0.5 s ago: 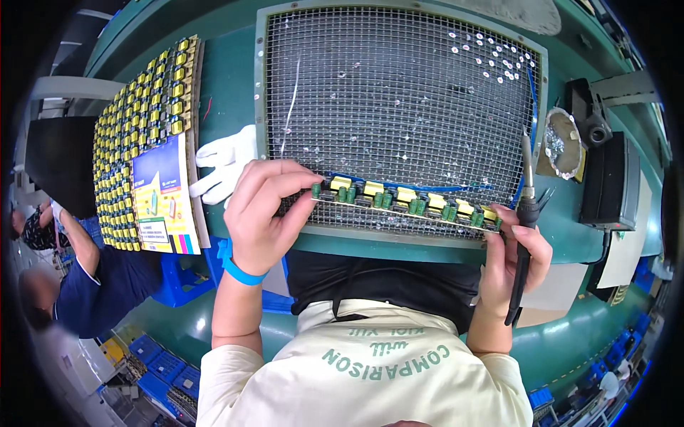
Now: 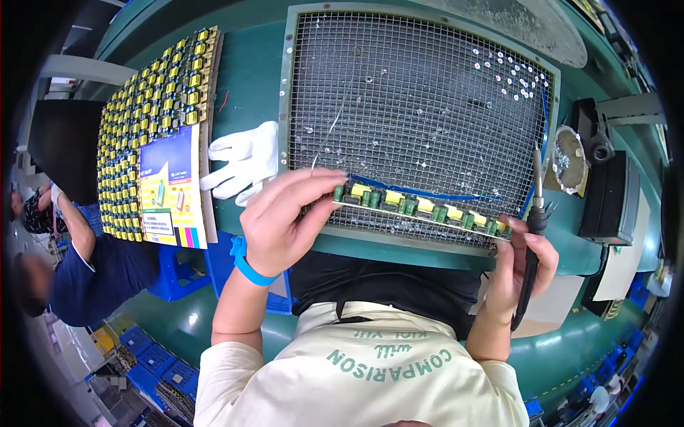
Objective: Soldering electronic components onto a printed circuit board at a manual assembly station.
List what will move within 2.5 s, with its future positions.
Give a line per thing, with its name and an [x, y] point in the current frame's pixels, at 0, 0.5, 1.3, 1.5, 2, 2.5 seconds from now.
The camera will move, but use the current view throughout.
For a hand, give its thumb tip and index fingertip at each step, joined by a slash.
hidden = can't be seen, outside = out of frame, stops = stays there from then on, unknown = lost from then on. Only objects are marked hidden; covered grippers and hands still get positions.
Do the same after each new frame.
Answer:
green circuit board strip with yellow transformers: [422, 210] [449, 223] [448, 229] [447, 227] [449, 238] [449, 221]
black-handled soldering iron: [537, 219] [562, 209] [565, 211] [562, 209] [561, 203] [563, 195]
silver solder wire: [329, 130] [338, 131] [337, 137] [338, 130] [394, 154] [381, 137]
left hand: [332, 198]/[336, 178] [349, 220]/[351, 204] [349, 223]/[347, 220] [350, 224]/[347, 212] [360, 251]/[358, 192] [354, 221]/[355, 173]
right hand: [502, 243]/[528, 236] [534, 245]/[562, 224] [538, 249]/[567, 225] [536, 248]/[564, 224] [546, 242]/[564, 216] [547, 232]/[569, 209]

